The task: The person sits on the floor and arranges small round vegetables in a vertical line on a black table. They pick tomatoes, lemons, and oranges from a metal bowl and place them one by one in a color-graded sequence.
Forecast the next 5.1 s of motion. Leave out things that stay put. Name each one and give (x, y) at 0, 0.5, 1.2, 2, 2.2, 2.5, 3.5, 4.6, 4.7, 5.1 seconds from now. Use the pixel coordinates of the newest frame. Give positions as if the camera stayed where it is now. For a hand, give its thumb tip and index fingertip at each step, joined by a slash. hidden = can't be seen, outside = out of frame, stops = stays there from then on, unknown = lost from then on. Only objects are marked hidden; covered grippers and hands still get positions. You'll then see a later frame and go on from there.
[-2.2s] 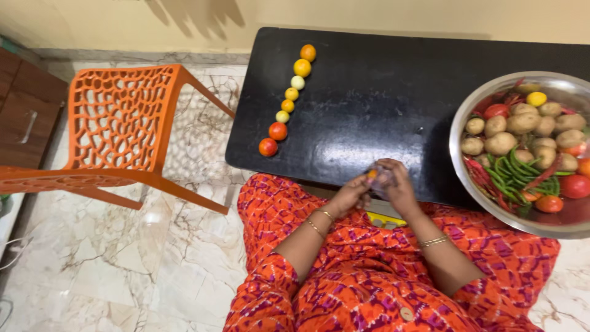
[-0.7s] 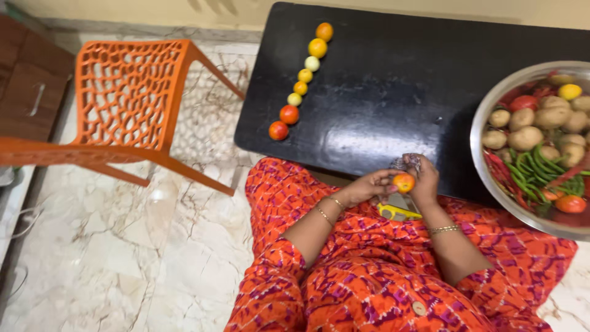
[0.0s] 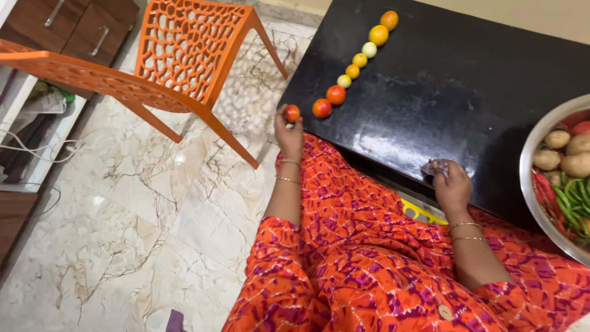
small orange-red tomato: (291, 113) (305, 96) (308, 99) (319, 103) stops
steel bowl of vegetables: (576, 180) (576, 180) (576, 180) (576, 180) (576, 180) (576, 180) outside outside stops
left hand: (300, 117)/(286, 105) (310, 104)/(303, 86) (305, 113)/(306, 89) (301, 113)/(298, 88) (323, 112)/(326, 90) (443, 155)/(474, 139) (573, 274)/outside (540, 203)/(532, 175) (542, 203)/(536, 173) (544, 200)/(536, 180)

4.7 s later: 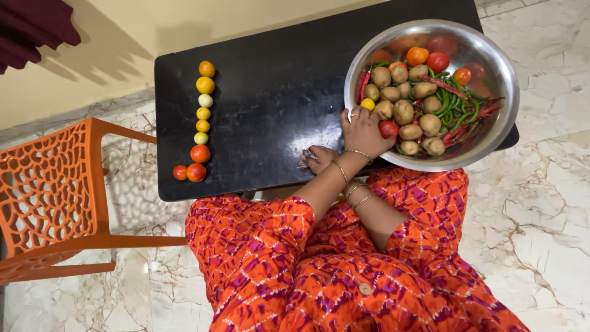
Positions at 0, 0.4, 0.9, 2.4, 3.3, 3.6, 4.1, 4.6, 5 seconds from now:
deep red tomato: (388, 129) (388, 129) (390, 130) (287, 147) (300, 152) (298, 149) (302, 149) (300, 150) (295, 151)
left hand: (393, 139)/(377, 120) (393, 136)/(380, 125) (391, 138)/(381, 120) (302, 153)/(288, 140) (306, 155)/(304, 147) (306, 153)/(303, 147) (311, 158)/(305, 149) (306, 154)/(303, 152) (304, 152)/(295, 146)
right hand: (304, 157)/(313, 158) (305, 157)/(313, 157) (304, 158)/(313, 157) (315, 133)/(301, 137) (315, 137)/(308, 155) (313, 139)/(308, 148) (317, 138)/(308, 149) (315, 139)/(308, 145) (313, 146)/(309, 144)

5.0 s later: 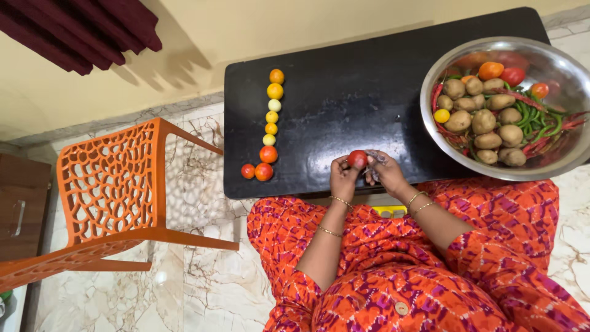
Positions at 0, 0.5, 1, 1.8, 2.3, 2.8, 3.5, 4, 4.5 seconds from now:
deep red tomato: (358, 160) (366, 166) (368, 168) (369, 168) (371, 168) (366, 162) (360, 160) (369, 158) (365, 160)
left hand: (361, 162)/(349, 156) (368, 170)/(362, 159) (371, 174)/(361, 158) (369, 171)/(363, 160) (376, 174)/(364, 161) (366, 168)/(358, 156) (365, 168)/(352, 153) (366, 166)/(364, 156) (370, 167)/(358, 152)
right hand: (370, 157)/(364, 155) (370, 155)/(362, 162) (375, 150)/(366, 165) (370, 155)/(364, 163) (376, 148)/(367, 162) (373, 151)/(366, 160) (372, 154)/(365, 165) (369, 154)/(366, 153) (373, 145)/(366, 160)

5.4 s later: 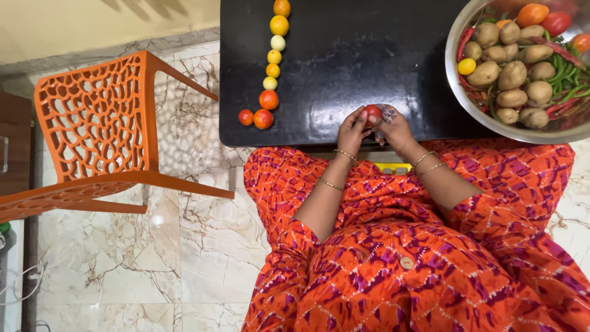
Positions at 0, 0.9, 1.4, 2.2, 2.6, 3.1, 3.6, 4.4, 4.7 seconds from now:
small purple patterned cloth: (387, 114) (388, 115) (384, 133) (396, 112) (399, 112) (396, 112) (397, 111) (390, 115) (398, 113)
left hand: (363, 114)/(365, 108) (371, 124)/(371, 106) (380, 126)/(369, 104) (383, 130)/(372, 109) (379, 128)/(375, 106) (381, 128)/(381, 112) (389, 133)/(372, 111) (376, 127)/(370, 106) (381, 126)/(367, 112)
right hand: (371, 116)/(370, 110) (376, 116)/(372, 110) (386, 109)/(375, 114) (386, 108)/(378, 113) (392, 104)/(381, 111) (386, 115)/(382, 108) (394, 105)/(384, 109) (377, 117)/(377, 113) (390, 106)/(379, 111)

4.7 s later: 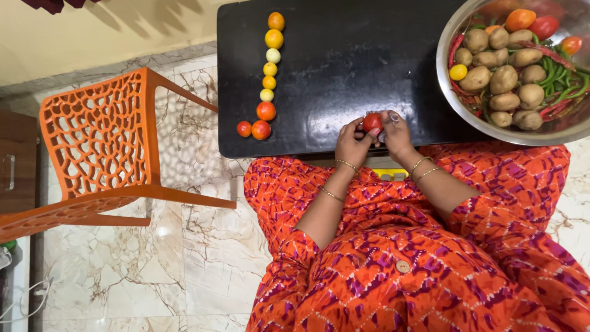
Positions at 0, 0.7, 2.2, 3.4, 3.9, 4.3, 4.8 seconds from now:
deep red tomato: (372, 124) (373, 126) (268, 106) (244, 114) stops
small purple patterned cloth: (393, 118) (392, 120) (374, 126) stops
left hand: (376, 132)/(362, 118) (380, 134)/(367, 114) (283, 107)/(259, 102) (240, 112)/(239, 114) (234, 115)/(236, 115) (241, 109)/(235, 105) (223, 118)/(229, 106)
right hand: (384, 112)/(374, 117) (383, 112)/(380, 118) (365, 120)/(374, 124) stops

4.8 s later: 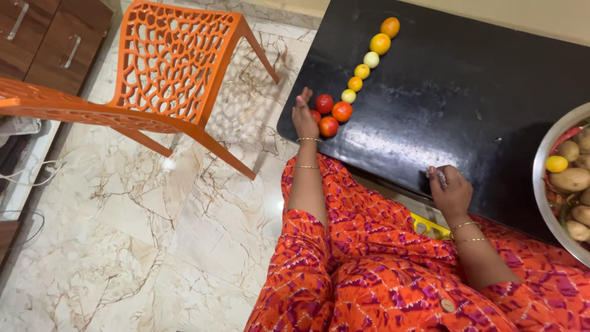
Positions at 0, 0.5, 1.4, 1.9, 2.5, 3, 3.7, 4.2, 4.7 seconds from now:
yellow lemon: (556, 163) (556, 163) (556, 163) (556, 163) (536, 163) (436, 153) (431, 172) stops
small purple patterned cloth: (436, 176) (432, 172) (455, 170) (446, 167) (436, 163) (455, 166) (437, 174) (449, 178) (450, 175)
left hand: (299, 98)/(306, 89) (319, 99)/(307, 85) (410, 145)/(418, 125) (534, 172)/(548, 152) (534, 173)/(535, 151) (439, 163)/(437, 144) (428, 180)/(429, 165) (433, 184)/(434, 169) (432, 185)/(431, 170)
right hand: (431, 169)/(437, 174) (427, 166)/(435, 170) (450, 163)/(449, 171) (452, 159)/(446, 160) (450, 162)/(446, 163) (471, 155)/(454, 156) (425, 173)/(431, 166) (443, 166)/(433, 178) (443, 164)/(431, 173)

